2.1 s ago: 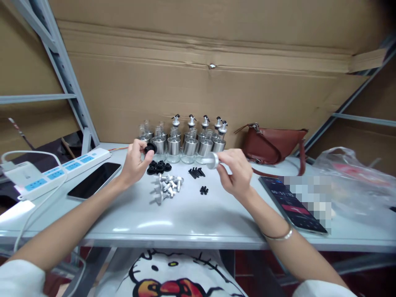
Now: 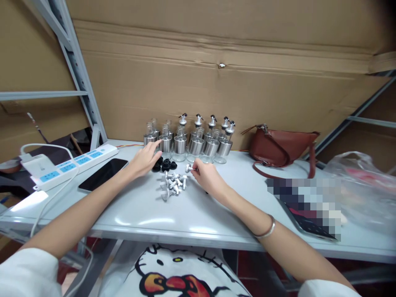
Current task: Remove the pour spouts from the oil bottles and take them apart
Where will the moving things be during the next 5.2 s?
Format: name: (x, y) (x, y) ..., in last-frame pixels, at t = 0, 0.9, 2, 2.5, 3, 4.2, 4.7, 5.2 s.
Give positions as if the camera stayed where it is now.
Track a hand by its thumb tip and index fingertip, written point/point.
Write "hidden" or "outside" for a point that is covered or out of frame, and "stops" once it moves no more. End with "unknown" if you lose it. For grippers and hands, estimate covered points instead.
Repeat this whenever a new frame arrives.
silver spout body: (189, 169) (182, 176) hidden hidden hidden hidden hidden hidden
glass oil bottle with steel sleeve: (182, 136) (182, 136) (182, 136) (182, 136) (182, 136) (188, 117) (194, 169) (201, 170)
silver and black pour spout: (183, 119) (183, 119) (183, 119) (183, 119) (183, 119) (195, 92) (196, 121) (205, 121)
black spout lever: (185, 115) (185, 115) (185, 115) (185, 115) (185, 115) (197, 84) (196, 107) (205, 108)
left hand: (161, 152)/(162, 142) (179, 198)/(189, 168) (175, 188)/(180, 183) (177, 187)/(180, 181) (180, 182)/(183, 177) (170, 161)/(175, 149) (214, 147)/(205, 132) (221, 175)/(208, 152)
right hand: (194, 171)/(192, 171) (183, 184)/(182, 180) (182, 189)/(180, 193) (183, 184)/(178, 185) (189, 168)/(184, 168) (198, 83)/(194, 83) (200, 103)/(199, 104) (215, 93)/(211, 96)

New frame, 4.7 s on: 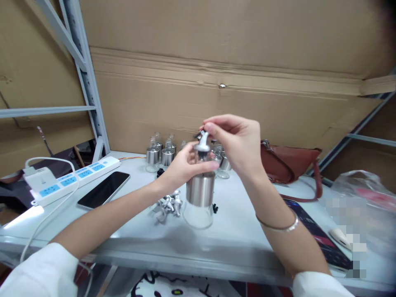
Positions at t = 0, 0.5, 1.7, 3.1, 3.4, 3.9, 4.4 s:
glass oil bottle with steel sleeve: (200, 190) (208, 193) (192, 169) (186, 152) stops
silver and black pour spout: (203, 144) (211, 147) (241, 125) (233, 133) (209, 166) (193, 181) (185, 196)
black spout lever: (202, 130) (214, 133) hidden (239, 122) (225, 144) (204, 178) (197, 191)
left hand: (219, 167)/(210, 150) (228, 198)/(213, 171) (204, 184)/(203, 160) (187, 158)/(186, 140) (187, 163)/(187, 150) (190, 190)/(186, 179) (193, 212)/(182, 195)
right hand: (205, 124)/(205, 126) (221, 119)/(217, 120) (240, 116)/(246, 118) (237, 119)/(236, 128) (207, 161)/(210, 160) (206, 181)/(205, 179) (198, 193)/(194, 194)

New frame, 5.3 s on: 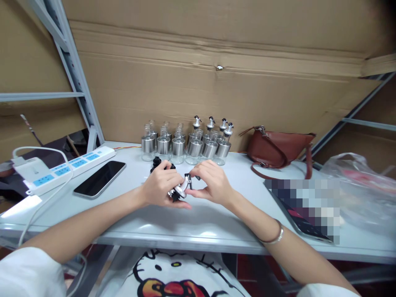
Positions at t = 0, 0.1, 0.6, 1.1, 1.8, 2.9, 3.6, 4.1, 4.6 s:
black spout lever: (190, 181) (191, 181) (189, 179) (195, 175) (205, 166) (207, 174) (204, 173) (207, 175) (202, 175)
left hand: (193, 209)/(179, 189) (193, 210)/(180, 189) (189, 191)/(178, 190) (197, 203)/(182, 197) (184, 186)/(179, 183) stops
right hand: (185, 193)/(190, 179) (186, 191)/(191, 178) (184, 186)/(190, 179) (198, 188)/(194, 181) (207, 163)/(206, 165) (215, 174)/(208, 178) (207, 175)/(202, 176) (211, 171)/(204, 173) (206, 173)/(198, 175)

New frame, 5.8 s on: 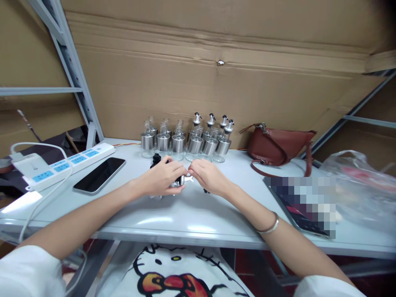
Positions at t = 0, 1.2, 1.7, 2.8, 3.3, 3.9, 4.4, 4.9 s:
silver and black pour spout: (183, 179) (181, 178) (182, 176) (184, 175) (186, 171) (183, 171) (188, 169) (188, 164)
left hand: (183, 183)/(184, 177) (184, 183)/(183, 176) (182, 182)/(184, 172) (185, 183)/(185, 173) (182, 173)/(185, 167) (179, 168)/(175, 170) (186, 163)/(175, 177) (186, 160)/(184, 172)
right hand: (189, 171)/(191, 177) (205, 179)/(202, 180) (209, 178)/(202, 179) (185, 179)/(186, 178) (189, 166)/(198, 180) (183, 172)/(192, 183) (192, 172)/(191, 170) (194, 165)/(190, 161)

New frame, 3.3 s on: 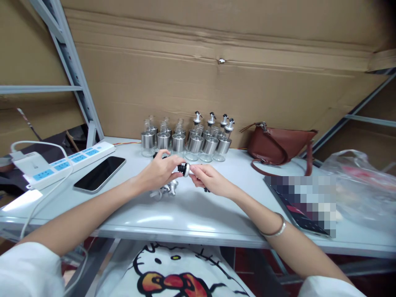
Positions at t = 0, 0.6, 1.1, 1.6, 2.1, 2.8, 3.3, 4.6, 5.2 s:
silver and black pour spout: (186, 170) (183, 170) (188, 168) (189, 163) (190, 168) (190, 166) (190, 167) (191, 162) (185, 159)
left hand: (182, 172)/(185, 166) (179, 168)/(176, 170) (186, 162)/(175, 176) (186, 159)/(184, 171) (188, 163)/(183, 178) (185, 166)/(184, 168) (182, 169)/(184, 166) (178, 160)/(179, 162) (172, 154)/(173, 158)
right hand: (189, 165)/(198, 179) (184, 171)/(192, 182) (192, 171)/(191, 169) (194, 165)/(190, 160) (193, 171)/(190, 165) (196, 168)/(192, 167) (196, 160)/(203, 175) (198, 155)/(206, 170) (191, 163)/(192, 172)

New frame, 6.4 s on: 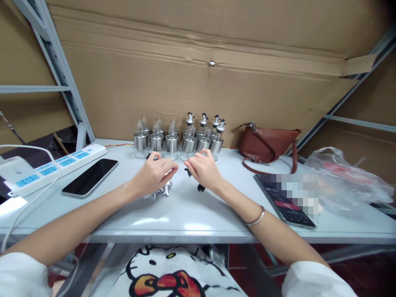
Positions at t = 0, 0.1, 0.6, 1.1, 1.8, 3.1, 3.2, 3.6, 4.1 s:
steel-sleeved oil bottle with spout: (190, 134) (190, 134) (190, 134) (190, 134) (190, 134) (189, 130) (190, 128) (198, 93) (190, 159)
left hand: (174, 169)/(176, 172) (178, 174)/(178, 171) (177, 178)/(177, 179) (176, 179)/(173, 183) (176, 181)/(173, 187) (176, 179)/(173, 186) (175, 180)/(173, 185) (175, 176)/(173, 182) (179, 171)/(173, 154)
right hand: (185, 157)/(193, 168) (195, 157)/(200, 171) (175, 263)/(167, 245) (218, 286)/(182, 262) (193, 117)/(191, 113) (194, 109)/(191, 108) (196, 104)/(192, 102) (220, 55)/(213, 53) (201, 118)/(198, 122)

